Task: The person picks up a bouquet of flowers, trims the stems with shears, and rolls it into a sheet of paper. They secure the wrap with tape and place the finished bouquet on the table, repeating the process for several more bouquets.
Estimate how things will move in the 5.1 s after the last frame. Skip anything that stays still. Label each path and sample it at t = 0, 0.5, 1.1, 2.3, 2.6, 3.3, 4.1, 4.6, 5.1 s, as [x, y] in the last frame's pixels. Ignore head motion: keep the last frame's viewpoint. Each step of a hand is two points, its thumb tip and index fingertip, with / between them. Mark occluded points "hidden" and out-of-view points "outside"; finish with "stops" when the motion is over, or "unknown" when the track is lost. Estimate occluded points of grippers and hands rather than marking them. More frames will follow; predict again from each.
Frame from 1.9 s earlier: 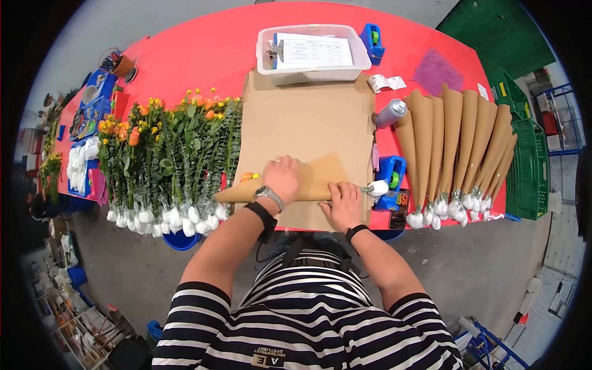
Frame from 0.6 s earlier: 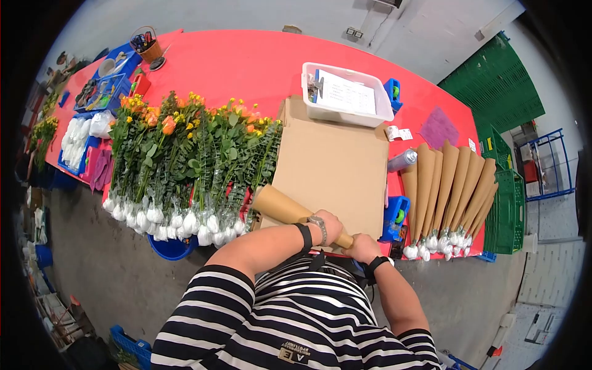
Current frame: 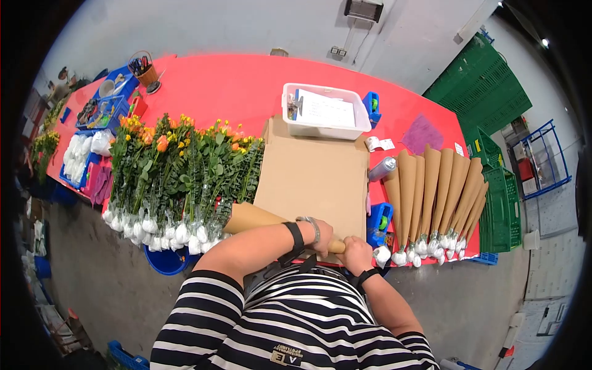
bouquet wrapped in brown paper: [298, 234] [323, 226] [341, 247] [334, 248] [342, 245] [373, 255] [397, 233] [422, 193] [422, 191]
left hand: [321, 253]/[319, 243] [343, 262]/[342, 247] [351, 264]/[348, 253] [333, 261]/[322, 248] [343, 258]/[332, 245] [386, 248]/[372, 255] [403, 268]/[411, 255] [303, 287]/[292, 273] [190, 246]/[190, 247]
right hand: [335, 252]/[346, 247] [351, 265]/[360, 260] [363, 261]/[373, 258] [389, 235]/[392, 233] [368, 255]/[366, 259] [383, 254]/[383, 254] [396, 282]/[398, 273] [412, 236]/[417, 228] [406, 252]/[410, 248]

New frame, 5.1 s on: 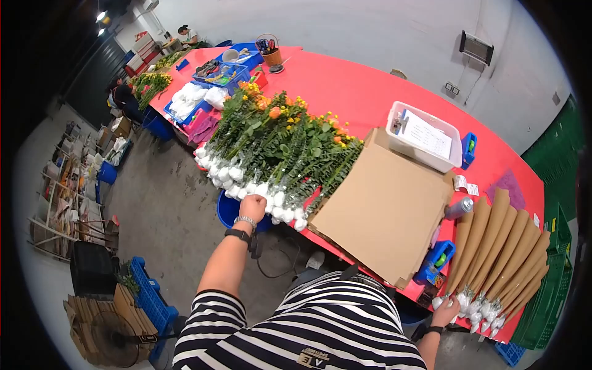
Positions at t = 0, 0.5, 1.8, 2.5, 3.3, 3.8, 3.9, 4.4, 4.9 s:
yellow and orange flower bouquet: hidden [239, 130] [394, 181] [391, 220] [369, 239] [373, 233] [374, 228] [366, 235] [363, 236]
brown paper sheet: [384, 211] [384, 211] [384, 211] [392, 208] [383, 221] [370, 232] [363, 221] [356, 228] [355, 230]
left hand: [264, 200]/[264, 202] [242, 147]/[238, 141] [381, 233]/[397, 221] [363, 262]/[365, 257] [371, 229]/[368, 230] [386, 230]/[384, 220] [386, 243]/[390, 231] [373, 247]/[378, 243] [364, 253]/[370, 247]
right hand: [448, 299]/[453, 297] [398, 322]/[400, 323] [382, 259]/[385, 241] [419, 268]/[422, 256] [408, 269]/[410, 253] [384, 256]/[397, 248] [384, 256]/[398, 250] [383, 261]/[393, 255] [384, 264]/[391, 259]

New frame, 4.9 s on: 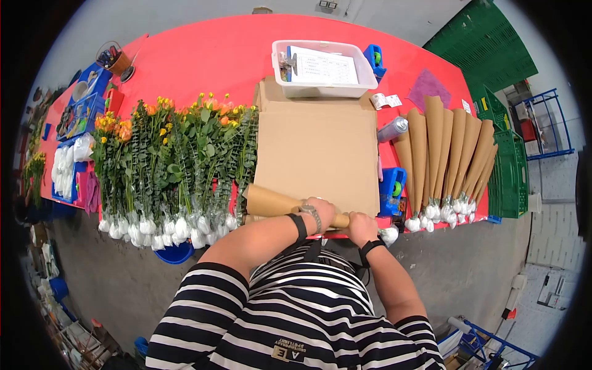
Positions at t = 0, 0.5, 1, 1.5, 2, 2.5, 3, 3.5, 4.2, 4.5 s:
yellow and orange flower bouquet: [310, 212] [311, 206] [337, 222] [347, 241] [355, 228] [355, 220] [345, 232] [339, 232] [386, 226] [389, 241]
brown paper sheet: [296, 207] [298, 199] [321, 215] [329, 241] [341, 222] [344, 211] [329, 233] [328, 238] [373, 239] [378, 251]
left hand: [322, 230]/[324, 220] [324, 224]/[325, 214] [352, 243]/[350, 226] [361, 254]/[355, 238] [372, 250]/[366, 230] [373, 242]/[372, 229] [363, 244]/[355, 232] [353, 244]/[339, 234] [395, 241]/[382, 236] [404, 220]/[399, 251]
right hand: [346, 227]/[352, 220] [345, 235]/[353, 228] [364, 244]/[374, 237] [373, 248]/[382, 238] [381, 243]/[389, 237] [375, 253]/[379, 248] [398, 230]/[400, 219] [406, 207]/[406, 206] [405, 236]/[403, 239] [407, 242]/[408, 240]

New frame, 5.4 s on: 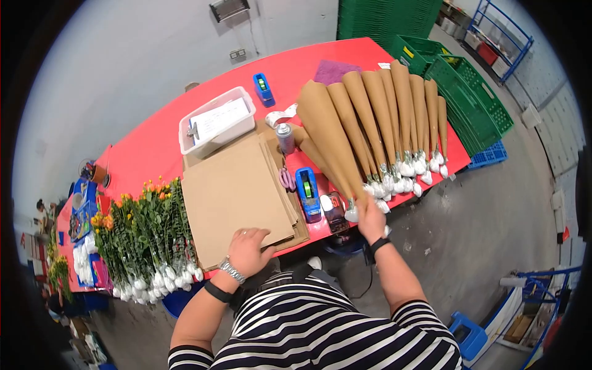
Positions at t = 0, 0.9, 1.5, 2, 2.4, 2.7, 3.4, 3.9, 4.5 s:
yellow and orange flower bouquet: [333, 148] [332, 132] stops
brown paper sheet: [329, 139] [329, 124] stops
orange rose and eucalyptus bouquet: hidden [144, 243] [141, 241] [116, 241] [156, 221] [233, 236] [225, 217] [213, 216] [213, 244]
left hand: [273, 250]/[267, 234] [154, 263]/[156, 264] [150, 250]/[149, 251] [131, 257]/[134, 255] [187, 251]/[185, 244] [251, 260]/[253, 247] [249, 255]/[248, 241] [242, 252]/[242, 248] [215, 253]/[213, 249]
right hand: [358, 202]/[364, 192] [335, 231]/[339, 230] [307, 279]/[312, 279] [266, 258]/[270, 253] [217, 257]/[213, 243] [258, 253]/[249, 246] [274, 233]/[267, 223] [259, 229]/[252, 221] [257, 236]/[255, 231]

